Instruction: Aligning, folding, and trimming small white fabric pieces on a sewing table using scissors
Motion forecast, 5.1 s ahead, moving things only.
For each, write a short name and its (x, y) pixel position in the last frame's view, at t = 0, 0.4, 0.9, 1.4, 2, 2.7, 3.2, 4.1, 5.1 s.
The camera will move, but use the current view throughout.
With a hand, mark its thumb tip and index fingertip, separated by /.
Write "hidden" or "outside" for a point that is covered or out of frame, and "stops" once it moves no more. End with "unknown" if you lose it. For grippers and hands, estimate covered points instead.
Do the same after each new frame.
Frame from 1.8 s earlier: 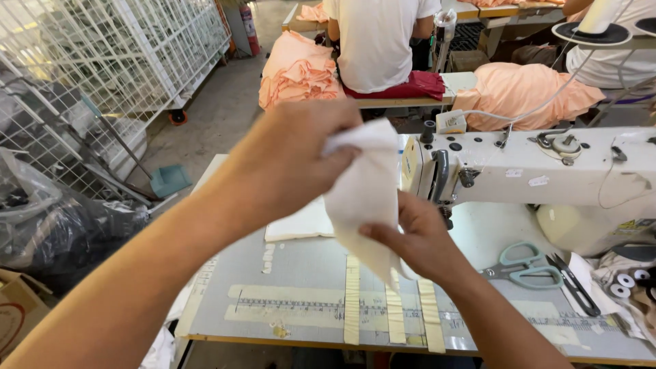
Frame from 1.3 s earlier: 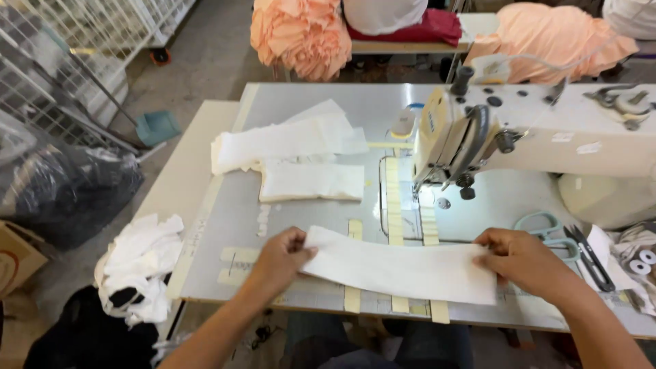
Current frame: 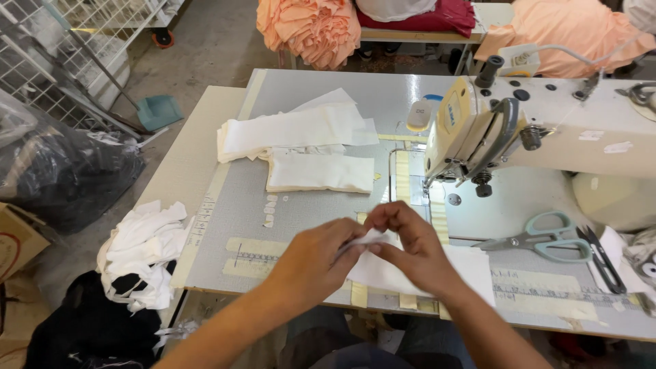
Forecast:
stack of white fabric strips: (415, 273) (463, 211) (364, 200) (361, 245) (365, 246) (365, 246) (365, 246) (348, 245) (368, 246)
left hand: (361, 248)/(361, 240) (425, 152)/(473, 146) (271, 133)/(262, 141) (285, 239)/(282, 213) (266, 214)/(270, 208) (256, 167)/(264, 174) (347, 144)/(377, 155) (278, 240)/(291, 221) (281, 241)/(287, 230)
right hand: (369, 244)/(370, 219) (423, 244)/(439, 253) (448, 238)/(452, 226) (420, 268)/(415, 248) (453, 253)/(451, 239) (452, 261)/(453, 245) (441, 239)/(438, 217) (394, 243)/(388, 224) (466, 249)/(459, 234)

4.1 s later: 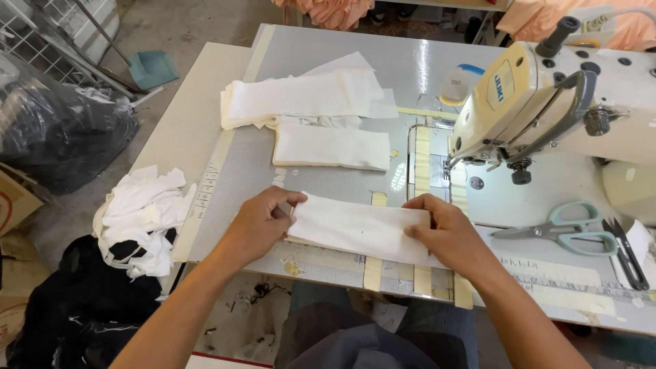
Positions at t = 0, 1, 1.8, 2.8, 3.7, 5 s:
stack of white fabric strips: (361, 230) (381, 232) (377, 233) (374, 241) (375, 241) (374, 262)
scissors with pale teal handles: (554, 232) (554, 232) (557, 241) (439, 344) (421, 330) (425, 332)
left hand: (287, 219)/(302, 200) (290, 220)/(297, 209) (292, 199)/(287, 209) (411, 240)/(419, 221) (415, 241)/(421, 221) (428, 263)/(450, 252)
right hand: (411, 231)/(405, 211) (487, 243)/(480, 226) (577, 255)/(581, 234) (427, 337)/(421, 353) (405, 327)/(423, 348) (408, 347)/(433, 359)

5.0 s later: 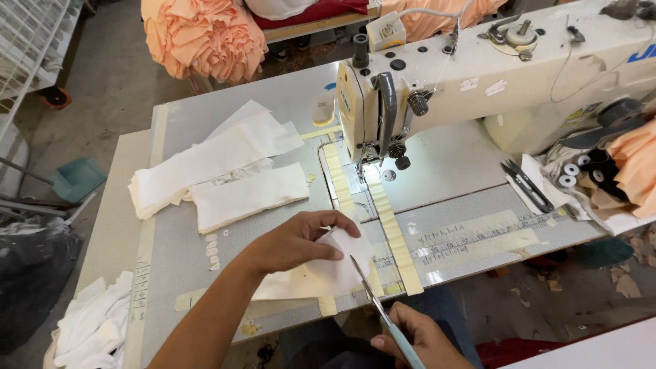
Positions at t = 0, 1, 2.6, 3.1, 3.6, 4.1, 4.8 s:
stack of white fabric strips: (313, 273) (328, 295) (319, 264) (312, 279) (312, 279) (310, 283) (232, 197)
scissors with pale teal handles: (381, 313) (384, 323) (426, 265) (451, 210) (456, 210) (462, 210) (462, 210)
small white fabric offcut: hidden hidden (352, 201) outside outside hidden hidden
left hand: (342, 255)/(356, 238) (342, 282)/(363, 258) (327, 222)/(348, 197) outside outside (295, 313)/(276, 291) (197, 210)/(177, 197)
right hand: (373, 333)/(397, 333) (373, 350)/(372, 329) (410, 285)/(434, 283) (448, 246)/(447, 227) (351, 240)/(344, 224) (325, 242)/(308, 233) (279, 184)/(271, 171)

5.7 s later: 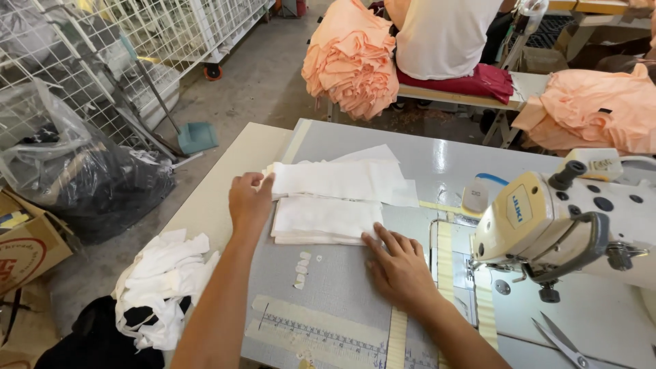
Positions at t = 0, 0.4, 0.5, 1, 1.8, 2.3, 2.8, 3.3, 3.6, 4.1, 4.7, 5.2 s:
stack of white fabric strips: (328, 180) (329, 178) (326, 178) (330, 178) (351, 184) (349, 185) (355, 180) (373, 141) (430, 322) outside outside outside
left hand: (275, 180)/(270, 185) (276, 181)/(272, 178) (273, 178)/(267, 176) (281, 164)/(271, 156) (332, 193)/(338, 186) (275, 179)/(267, 170) (323, 181)/(325, 174) (360, 112)/(383, 90) (431, 267)/(465, 227) (471, 340)/(503, 337) (512, 360)/(552, 355) (516, 352)/(536, 355)
right hand: (368, 263)/(364, 234) (368, 265)/(365, 233) (368, 264)/(365, 233) (366, 266)/(365, 235) (367, 269)/(365, 238) (366, 269)/(364, 238) (367, 268)/(365, 237) (384, 253)/(389, 227) (426, 266)/(428, 249) (523, 359)/(518, 322) outside/(574, 362) outside

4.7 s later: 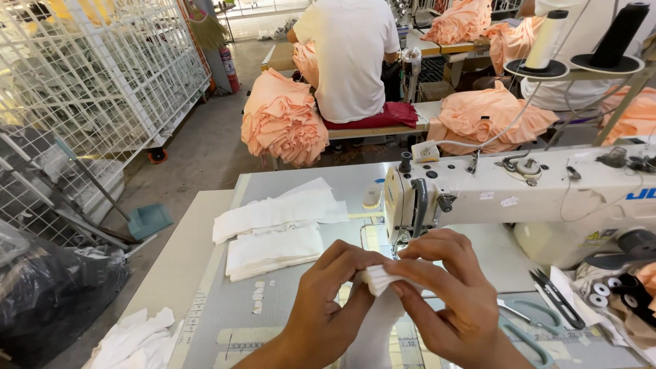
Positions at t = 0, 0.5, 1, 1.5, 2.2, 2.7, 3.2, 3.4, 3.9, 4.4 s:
stack of white fabric strips: (379, 318) (380, 317) (384, 318) (394, 315) (408, 314) (404, 315) (345, 314) (345, 329) (335, 326) (334, 323)
left hand: (372, 280)/(387, 265) (371, 272)/(386, 271) (373, 276)/(396, 264) (377, 283)/(394, 264) (380, 269)/(390, 259) (399, 275)/(389, 272) (262, 286)/(257, 290) (272, 333)/(269, 332) (265, 337)/(265, 336) (266, 333)/(264, 338)
right hand: (399, 282)/(395, 262) (413, 282)/(408, 271) (416, 282)/(411, 271) (407, 286)/(407, 256) (418, 283)/(415, 249) (412, 283)/(418, 234) (408, 315)/(404, 317) (410, 304)/(402, 295) (414, 338)/(408, 331) (417, 344)/(410, 331)

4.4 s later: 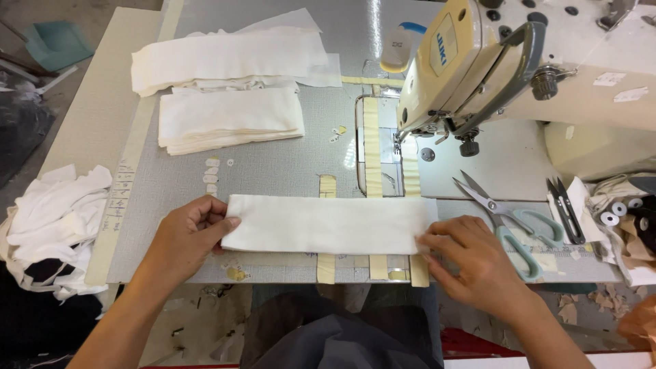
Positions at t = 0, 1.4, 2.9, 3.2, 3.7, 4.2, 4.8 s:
stack of white fabric strips: (330, 224) (332, 220) (324, 221) (320, 225) stops
left hand: (236, 221)/(235, 226) (237, 217)/(240, 218) (224, 211)/(223, 197) (232, 219)/(220, 194) (252, 232)/(246, 196) (253, 231)/(245, 196) (354, 241)/(352, 201)
right hand: (426, 253)/(420, 238) (421, 217)/(433, 210) (404, 241)/(395, 226) (398, 251)/(387, 227) (384, 240)/(381, 233) (393, 250)/(389, 238) (445, 205)/(437, 187)

